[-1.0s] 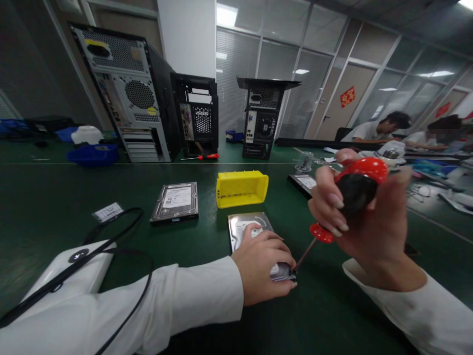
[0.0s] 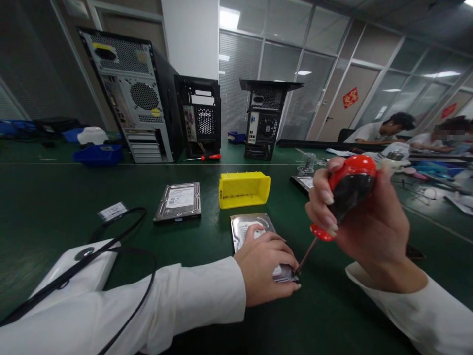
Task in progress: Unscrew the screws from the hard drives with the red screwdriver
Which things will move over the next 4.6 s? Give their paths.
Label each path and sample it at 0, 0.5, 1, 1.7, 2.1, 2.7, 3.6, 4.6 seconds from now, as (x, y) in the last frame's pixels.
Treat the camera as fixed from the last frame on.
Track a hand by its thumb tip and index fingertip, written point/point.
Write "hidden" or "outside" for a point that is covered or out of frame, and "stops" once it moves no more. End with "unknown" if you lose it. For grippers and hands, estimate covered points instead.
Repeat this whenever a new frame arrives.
red and black screwdriver: (334, 213) (341, 214) (342, 215) (350, 214) (352, 218) (355, 220) (349, 215) (341, 214)
right hand: (386, 160)/(336, 171) (409, 165)/(340, 164) (384, 176)/(351, 173) (419, 160)/(361, 170) (409, 167)/(366, 175) (423, 168)/(369, 179) (376, 188)/(358, 169) (392, 169)/(339, 167)

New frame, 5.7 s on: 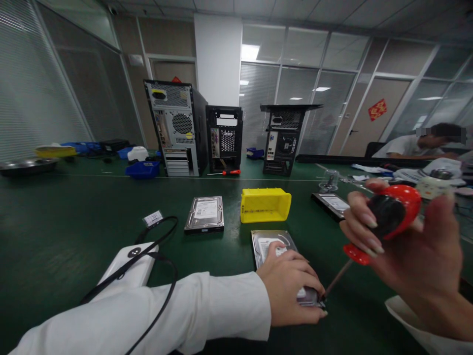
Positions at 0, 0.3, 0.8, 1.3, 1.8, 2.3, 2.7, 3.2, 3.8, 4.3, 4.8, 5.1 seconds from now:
right hand: (434, 195)/(372, 191) (423, 195)/(371, 197) (425, 191)/(369, 190) (444, 194)/(373, 188) (428, 193)/(370, 191) (415, 206)/(376, 193) (413, 198)/(363, 189) (422, 195)/(362, 189) (421, 196)/(360, 185) (403, 192)/(354, 187) (408, 202)/(367, 191) (404, 199)/(357, 194)

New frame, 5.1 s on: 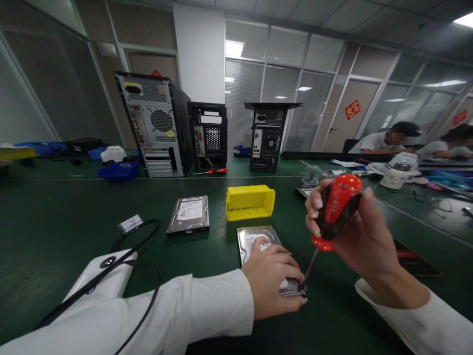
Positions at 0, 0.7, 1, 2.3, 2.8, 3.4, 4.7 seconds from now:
red and black screwdriver: (331, 225) (339, 228) (336, 224) (343, 224) (345, 226) (345, 229) (317, 226)
left hand: (309, 308)/(304, 291) (309, 306)/(306, 293) (309, 306)/(308, 293) (309, 306)/(308, 291) (310, 306)/(305, 292) (310, 309)/(305, 291) (303, 317)/(299, 289)
right hand: (365, 190)/(327, 187) (341, 211)/(329, 193) (361, 189)/(324, 175) (377, 184)/(341, 186) (385, 190)/(344, 187) (378, 196)/(345, 187) (342, 178)/(319, 185)

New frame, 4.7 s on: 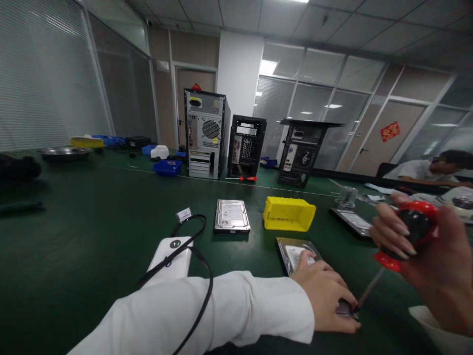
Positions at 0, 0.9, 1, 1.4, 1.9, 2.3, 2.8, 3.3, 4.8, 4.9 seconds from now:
red and black screwdriver: (399, 246) (412, 248) (412, 248) (415, 248) (422, 250) (419, 249) (416, 246) (406, 243) (419, 249) (422, 252)
left hand: (363, 338)/(355, 309) (372, 334)/(356, 310) (373, 335)/(356, 312) (373, 333)/(357, 311) (374, 330)/(360, 312) (370, 328)/(362, 311) stops
right hand: (436, 204)/(400, 207) (465, 209)/(427, 216) (472, 211)/(427, 217) outside/(427, 219) outside/(427, 219) outside/(425, 220) (465, 214)/(414, 214) (450, 213)/(404, 209) outside/(420, 215) outside/(420, 218)

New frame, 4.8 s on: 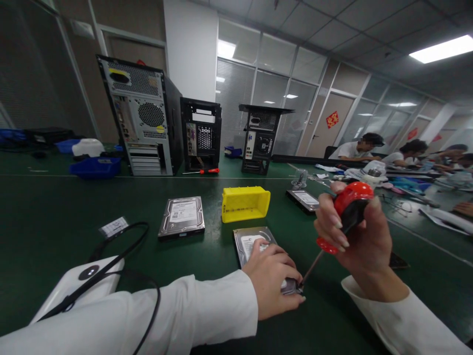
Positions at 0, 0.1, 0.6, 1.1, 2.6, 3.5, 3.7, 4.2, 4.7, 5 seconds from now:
red and black screwdriver: (338, 228) (340, 230) (340, 233) (330, 227) (338, 226) (347, 227) (338, 228) (337, 226) (340, 223) (336, 224)
right hand: (377, 197)/(339, 193) (393, 190)/(339, 196) (386, 199)/(344, 201) (372, 185)/(325, 192) (377, 184)/(334, 175) (394, 189)/(352, 194) (376, 190)/(340, 184) (380, 191)/(340, 183) (380, 191)/(342, 184) (367, 195)/(340, 189)

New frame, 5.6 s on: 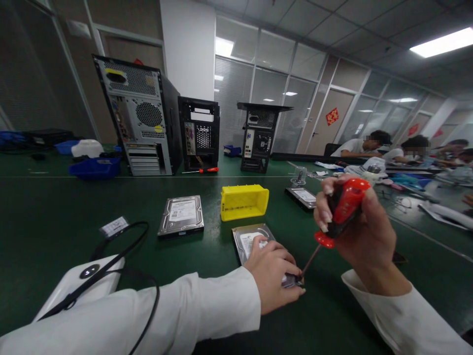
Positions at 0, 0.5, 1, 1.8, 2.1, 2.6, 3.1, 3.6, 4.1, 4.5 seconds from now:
red and black screwdriver: (336, 223) (336, 222) (339, 221) (340, 221) (342, 221) (341, 220) (341, 220) (345, 222) (339, 222) (339, 223)
right hand: (365, 192)/(342, 186) (376, 183)/(343, 184) (381, 182)/(345, 181) (372, 182)/(339, 183) (371, 190)/(344, 184) (374, 186)/(344, 186) (379, 182)/(343, 188) (382, 188)/(346, 188) (373, 192)/(338, 187) (371, 185)/(334, 186)

